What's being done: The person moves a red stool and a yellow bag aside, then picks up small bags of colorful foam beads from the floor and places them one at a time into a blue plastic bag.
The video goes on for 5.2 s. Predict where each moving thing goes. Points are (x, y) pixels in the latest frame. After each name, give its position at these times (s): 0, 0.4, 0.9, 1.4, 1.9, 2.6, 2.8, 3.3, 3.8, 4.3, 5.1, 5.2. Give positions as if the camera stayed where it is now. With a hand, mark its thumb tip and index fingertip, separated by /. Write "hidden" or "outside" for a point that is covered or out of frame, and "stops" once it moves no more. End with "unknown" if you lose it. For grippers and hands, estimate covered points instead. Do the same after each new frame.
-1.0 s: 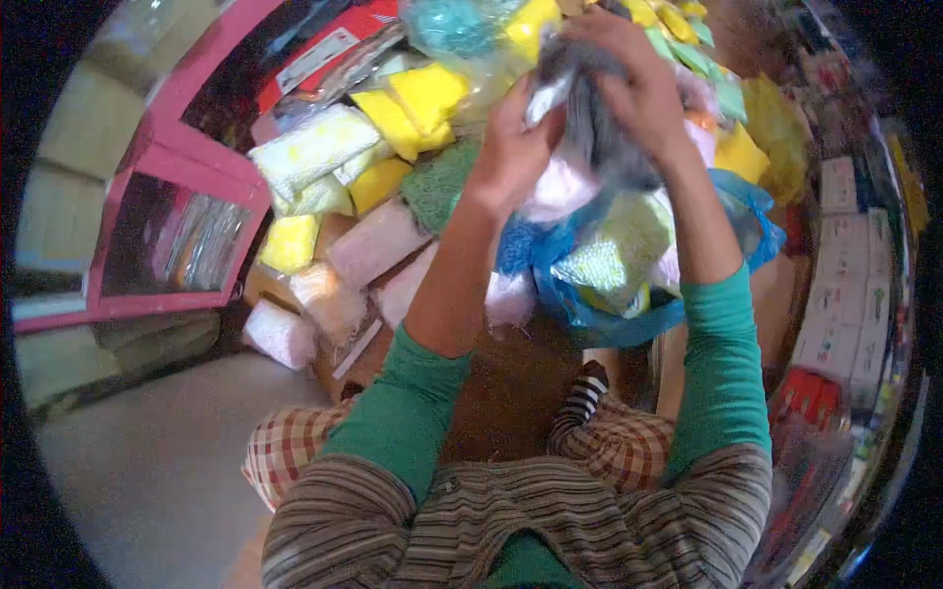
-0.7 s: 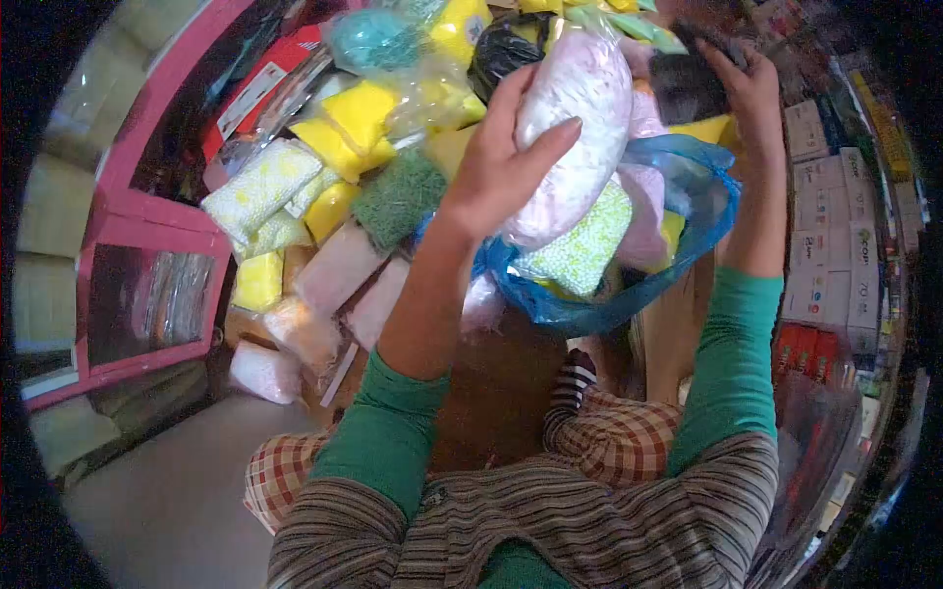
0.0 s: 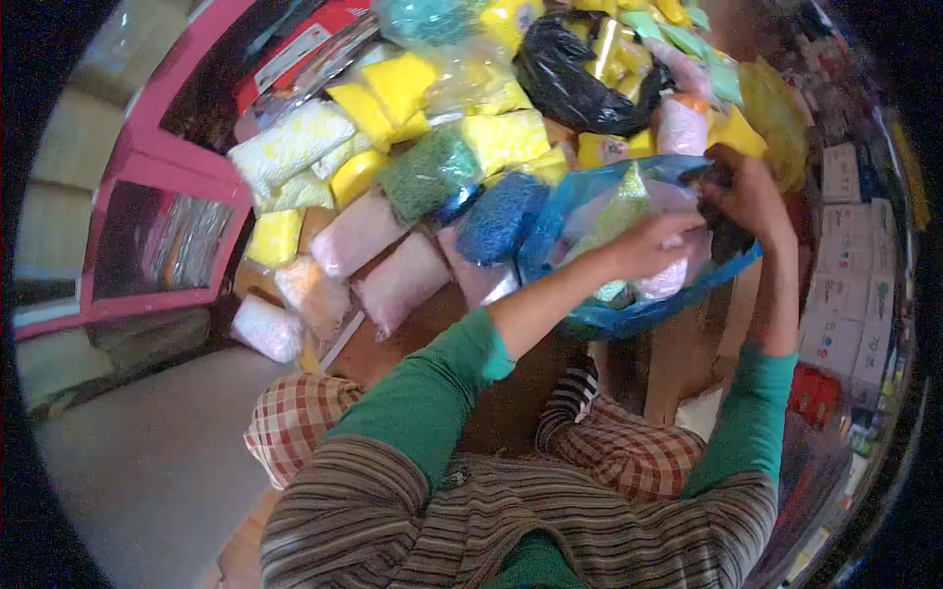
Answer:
dark gray cloth: (722, 214) (636, 190) (646, 177) (663, 82) (510, 67) (488, 103) (466, 182) (608, 75) (520, 86) (492, 177) (738, 250) (733, 247)
bag of pink and white foam beads: (666, 253) (697, 230) stops
large bag of white and yellow foam beads: (292, 146) (292, 146) (284, 153) (324, 102) (533, 176) (462, 110) (411, 97) (548, 105) (521, 145) (440, 87) (669, 286) (663, 274)
left hand: (689, 256)/(698, 228) (553, 173)/(544, 141) (359, 117)/(334, 93) (311, 104)/(296, 93) (525, 131)/(531, 116) (428, 114)/(459, 92) (368, 85)/(398, 78) (467, 91)/(451, 70) (489, 103)/(518, 96) (401, 84)/(460, 56) (692, 275)/(665, 234) (677, 249)/(649, 212)
right hand: (699, 181)/(712, 159) (636, 211)/(629, 167) (643, 187)/(647, 160) (690, 107)/(707, 78) (532, 68)/(525, 37) (493, 152)/(476, 125) (499, 219)/(471, 200) (562, 106)/(571, 70) (549, 112)/(553, 48) (544, 176)/(537, 132) (742, 201)/(733, 206) (744, 195)/(733, 196)

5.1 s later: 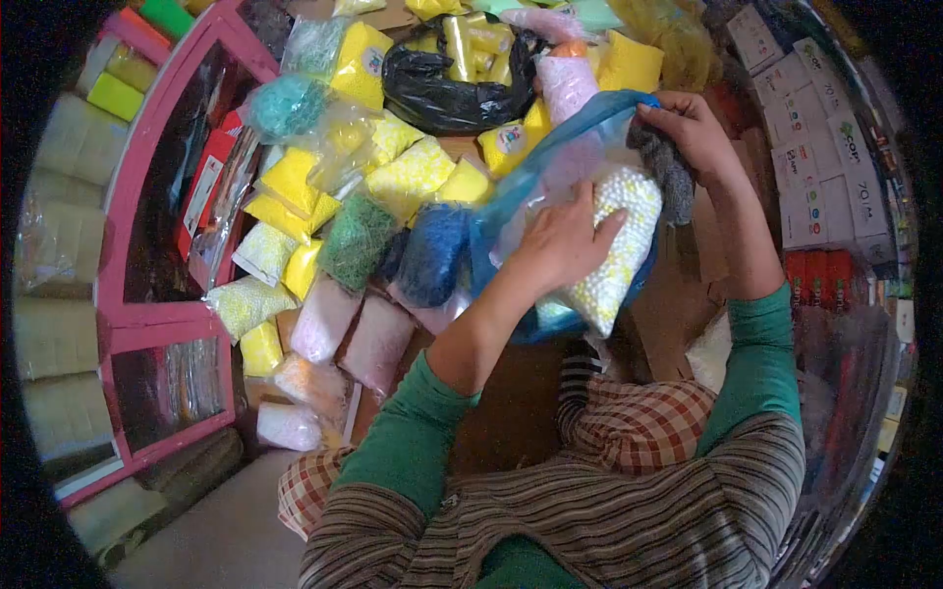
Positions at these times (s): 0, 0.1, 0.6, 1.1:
dark gray cloth: (666, 165) (658, 164) (556, 191) (625, 186)
large bag of white and yellow foam beads: (611, 243) (604, 233) (509, 186) (560, 174)
left hand: (622, 219)/(579, 192) (597, 201)/(557, 178) (486, 178)/(434, 133) (483, 206)/(481, 181)
right hand: (640, 110)/(636, 121) (637, 102)/(628, 112) (558, 218)/(558, 152) (641, 185)/(631, 173)

